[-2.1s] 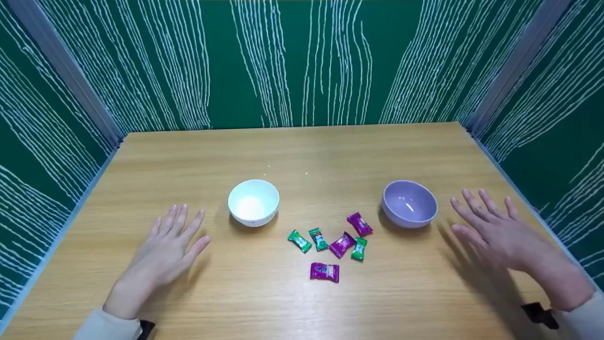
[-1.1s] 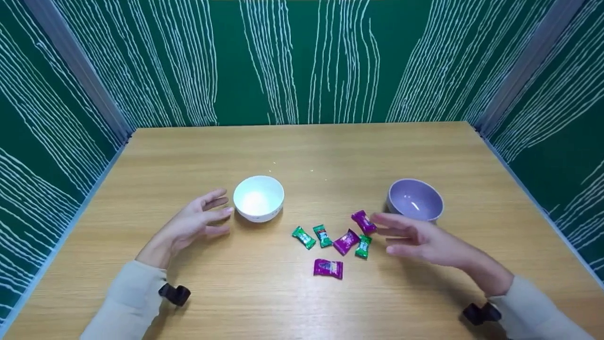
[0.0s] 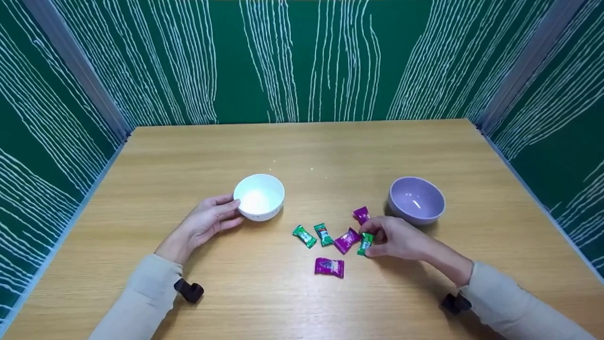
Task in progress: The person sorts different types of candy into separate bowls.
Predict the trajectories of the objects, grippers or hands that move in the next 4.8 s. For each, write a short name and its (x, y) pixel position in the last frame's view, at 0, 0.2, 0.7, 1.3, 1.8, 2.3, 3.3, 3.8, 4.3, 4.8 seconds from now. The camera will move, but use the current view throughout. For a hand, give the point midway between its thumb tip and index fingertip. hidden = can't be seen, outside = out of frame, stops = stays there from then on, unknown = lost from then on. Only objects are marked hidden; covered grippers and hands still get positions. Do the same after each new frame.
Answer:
green wrapped candy: (365, 244) (366, 241) (367, 234) (355, 228) (340, 222) (316, 210) (264, 191) (261, 190) (258, 190) (254, 204)
right hand: (375, 242) (373, 239) (375, 234) (364, 224) (349, 217) (324, 205) (275, 182) stops

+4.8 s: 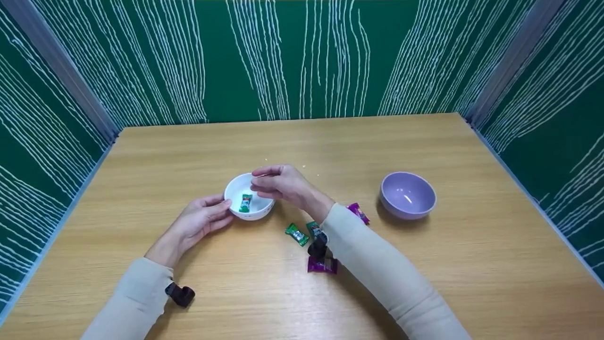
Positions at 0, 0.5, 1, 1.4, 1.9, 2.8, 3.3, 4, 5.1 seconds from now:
green wrapped candy: (313, 230) (313, 230) (313, 230) (313, 230) (314, 229) (313, 225) (316, 216) (311, 217) (281, 205)
right hand: (265, 175) (293, 182) (324, 208) (327, 220) (325, 225) (323, 224) (325, 211) (319, 211) (290, 197)

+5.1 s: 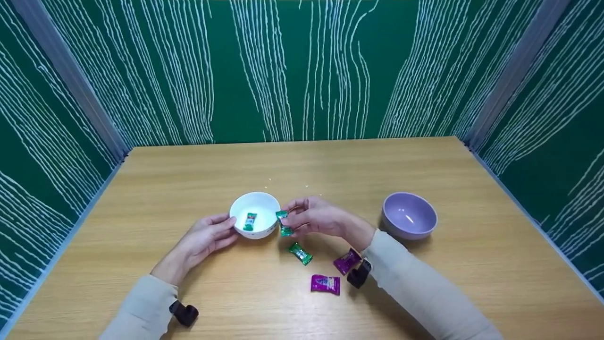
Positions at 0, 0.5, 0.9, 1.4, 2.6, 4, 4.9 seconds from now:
green wrapped candy: (284, 224) (269, 217) (264, 208) (263, 207) (265, 222) stops
right hand: (293, 216) (278, 210) (275, 199) (276, 199) (278, 196) (304, 250) (303, 251)

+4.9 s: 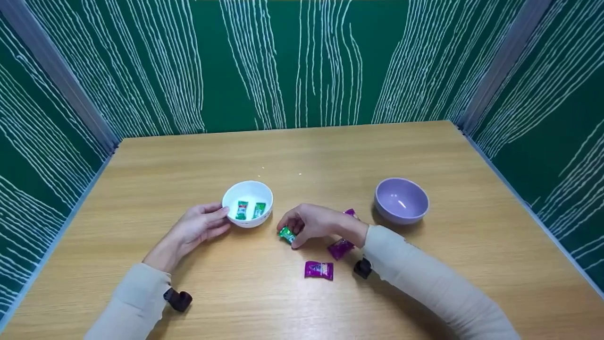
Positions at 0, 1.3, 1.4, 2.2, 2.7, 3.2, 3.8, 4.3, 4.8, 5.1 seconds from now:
green wrapped candy: (288, 235) (280, 234) (276, 230) (256, 198) (255, 200) (254, 200) (250, 196) (250, 204) stops
left hand: (241, 206) (241, 206) (241, 206) (241, 206) (242, 203) (242, 204) (241, 204) (240, 204) (235, 191) (251, 183)
right hand: (297, 238) (288, 230) (284, 227) (264, 188) (263, 190) (262, 190) (264, 186) (265, 183) (299, 178) (343, 167)

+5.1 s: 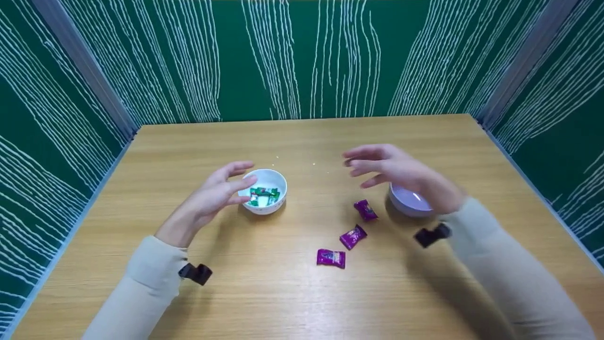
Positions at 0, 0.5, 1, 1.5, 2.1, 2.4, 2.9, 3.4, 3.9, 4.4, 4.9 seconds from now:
purple wrapped candy: (353, 237) (353, 237) (353, 237) (353, 237) (353, 237) (355, 236) (356, 236) (357, 236) (360, 236) (372, 232) (382, 226)
left hand: (267, 170) (319, 184) (353, 201) (365, 213) (376, 225) (377, 229) (377, 232) (378, 236) (380, 236) (392, 232) (403, 225)
right hand: (360, 157) (431, 158) (443, 168) (437, 170) (440, 174) (440, 174) (440, 174) (440, 176) (442, 177) stops

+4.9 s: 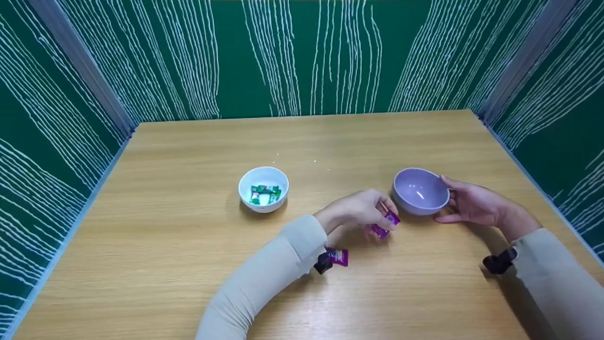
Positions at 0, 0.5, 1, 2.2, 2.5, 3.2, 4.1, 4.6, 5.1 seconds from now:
purple wrapped candy: (385, 224) (402, 216) (413, 207) (415, 186) (416, 191) (416, 198) stops
left hand: (406, 222) (424, 212) (430, 201) (430, 178) (430, 177) (422, 175) (385, 196) (389, 209) (388, 211)

